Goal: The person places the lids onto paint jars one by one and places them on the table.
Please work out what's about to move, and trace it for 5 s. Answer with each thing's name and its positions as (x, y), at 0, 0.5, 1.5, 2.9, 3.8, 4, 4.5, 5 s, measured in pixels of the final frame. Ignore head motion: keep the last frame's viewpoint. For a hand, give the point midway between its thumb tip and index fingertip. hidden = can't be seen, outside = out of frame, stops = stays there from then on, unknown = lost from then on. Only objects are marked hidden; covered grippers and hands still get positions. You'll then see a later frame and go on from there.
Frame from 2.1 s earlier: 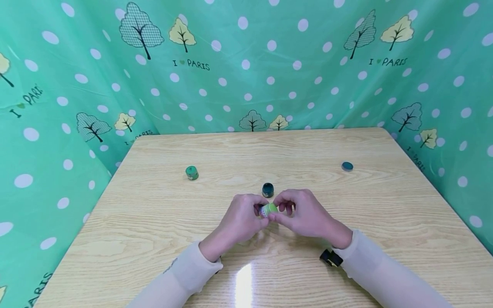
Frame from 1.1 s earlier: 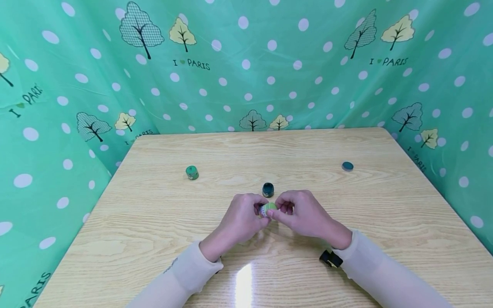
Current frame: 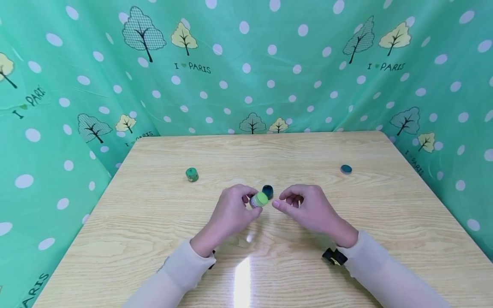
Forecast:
paint jar with light green lid: (259, 200) (243, 189) (217, 181) (206, 189) stops
left hand: (258, 205) (240, 192) (214, 184) (217, 184) (257, 187) (262, 186) (268, 186) (268, 190)
right hand: (274, 205) (277, 203) (293, 200) (298, 197) (301, 196) (302, 196) unknown

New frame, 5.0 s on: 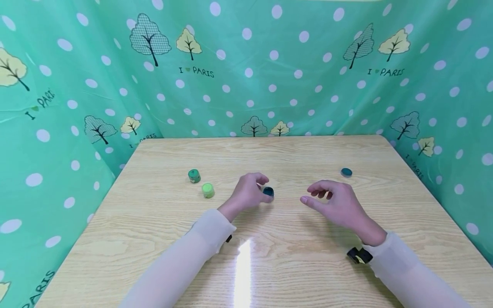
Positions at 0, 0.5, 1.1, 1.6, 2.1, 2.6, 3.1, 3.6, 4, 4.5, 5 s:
dark teal paint jar: (268, 193) (268, 193) (268, 192) (263, 190) (261, 191) (256, 192) (253, 193) (252, 193) (253, 195) (256, 198) (257, 200)
left hand: (269, 191) (268, 196) (268, 197) (265, 193) (262, 195) (257, 196) (254, 197) (253, 197) (254, 199) (256, 202) (258, 204)
right hand: (303, 197) (303, 198) (303, 198) (303, 196) (309, 192) (319, 184) (329, 175) (341, 170) (346, 168) stops

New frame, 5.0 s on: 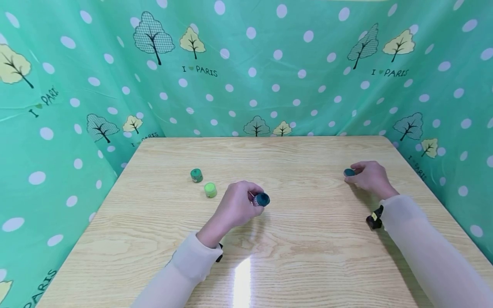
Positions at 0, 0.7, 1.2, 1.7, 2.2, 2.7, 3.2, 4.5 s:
dark teal jar lid: (350, 173) (350, 172) (343, 173) (335, 175) (326, 178) (316, 181) (308, 185) (284, 199)
right hand: (348, 173) (348, 174) (340, 174) (332, 177) (322, 179) (312, 183) (304, 187) (279, 202)

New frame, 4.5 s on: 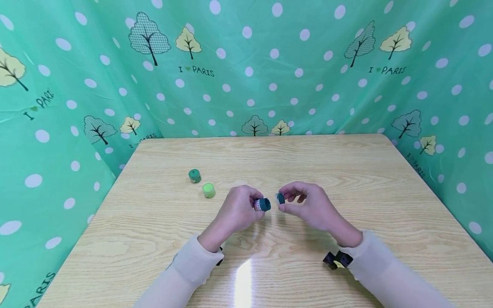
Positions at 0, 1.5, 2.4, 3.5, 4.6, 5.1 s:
dark teal jar lid: (280, 198) (271, 206) stops
right hand: (276, 201) (268, 209) stops

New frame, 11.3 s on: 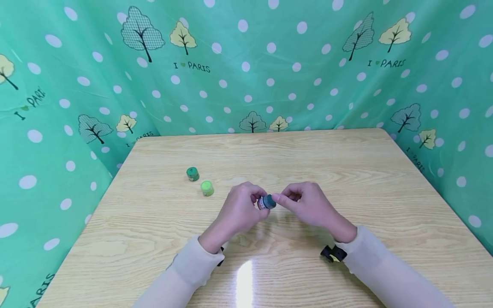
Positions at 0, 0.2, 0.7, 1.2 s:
dark teal paint jar: (263, 203) (262, 201) (255, 196) (244, 193)
dark teal jar lid: (270, 201) (267, 200) (258, 193) (245, 190)
left hand: (266, 208) (265, 206) (255, 199) (242, 197)

